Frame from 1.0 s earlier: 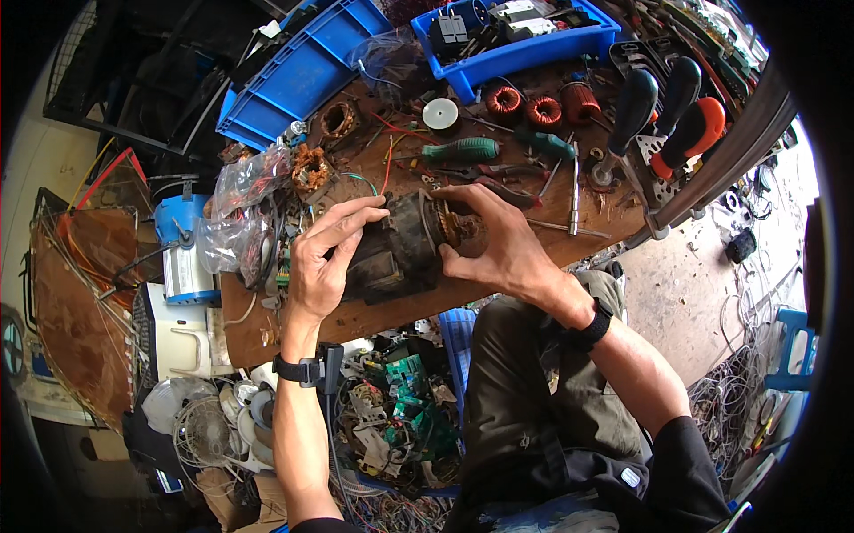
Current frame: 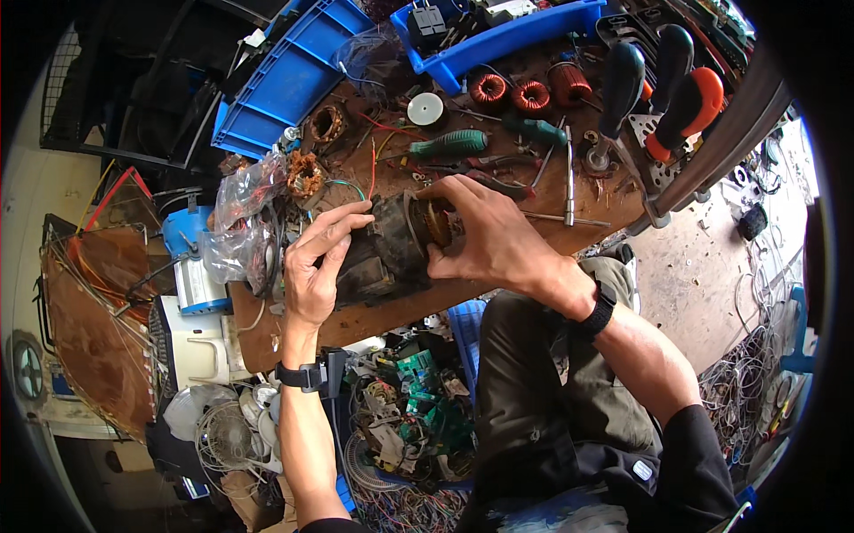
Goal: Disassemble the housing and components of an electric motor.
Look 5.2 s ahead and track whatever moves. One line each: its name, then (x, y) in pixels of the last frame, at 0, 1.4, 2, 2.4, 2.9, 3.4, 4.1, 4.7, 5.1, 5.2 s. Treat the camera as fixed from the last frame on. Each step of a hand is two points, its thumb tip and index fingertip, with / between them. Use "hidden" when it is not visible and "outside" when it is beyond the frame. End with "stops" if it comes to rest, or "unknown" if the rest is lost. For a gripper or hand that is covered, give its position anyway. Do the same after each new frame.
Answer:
right hand: (431, 252)/(433, 194) (431, 249)/(424, 190) (431, 255)/(428, 192) (428, 262)/(420, 186) (426, 258)/(418, 195) (432, 250)/(426, 196) (430, 270)/(432, 200) (440, 269)/(438, 206) (450, 275)/(434, 258) (451, 273)/(435, 259)

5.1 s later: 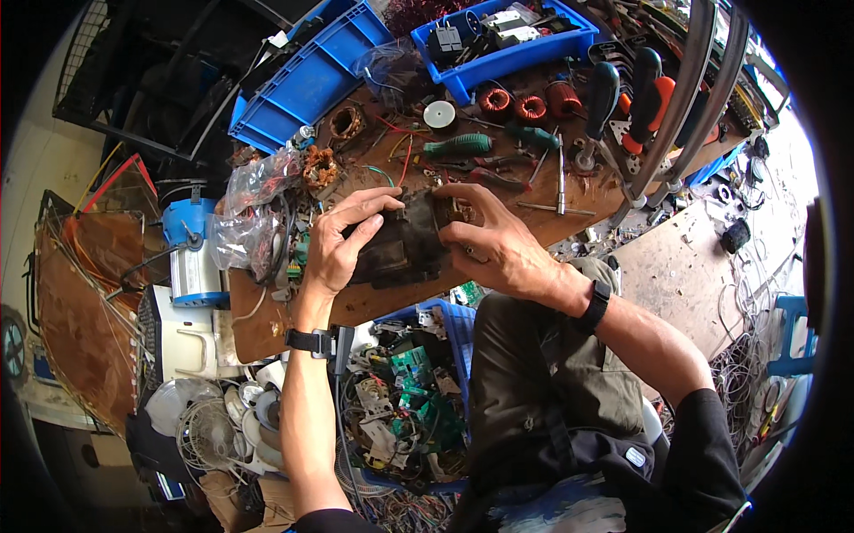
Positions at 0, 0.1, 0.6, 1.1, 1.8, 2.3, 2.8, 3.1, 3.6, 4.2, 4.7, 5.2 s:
right hand: (458, 254)/(446, 235) (459, 252)/(447, 236) (455, 250)/(452, 223) (448, 252)/(451, 220) (458, 247)/(464, 230) (450, 251)/(458, 242) (444, 251)/(457, 242) (441, 253)/(459, 240) (443, 252)/(462, 236) (458, 268)/(473, 252) (495, 272)/(506, 255) (518, 258)/(523, 237)

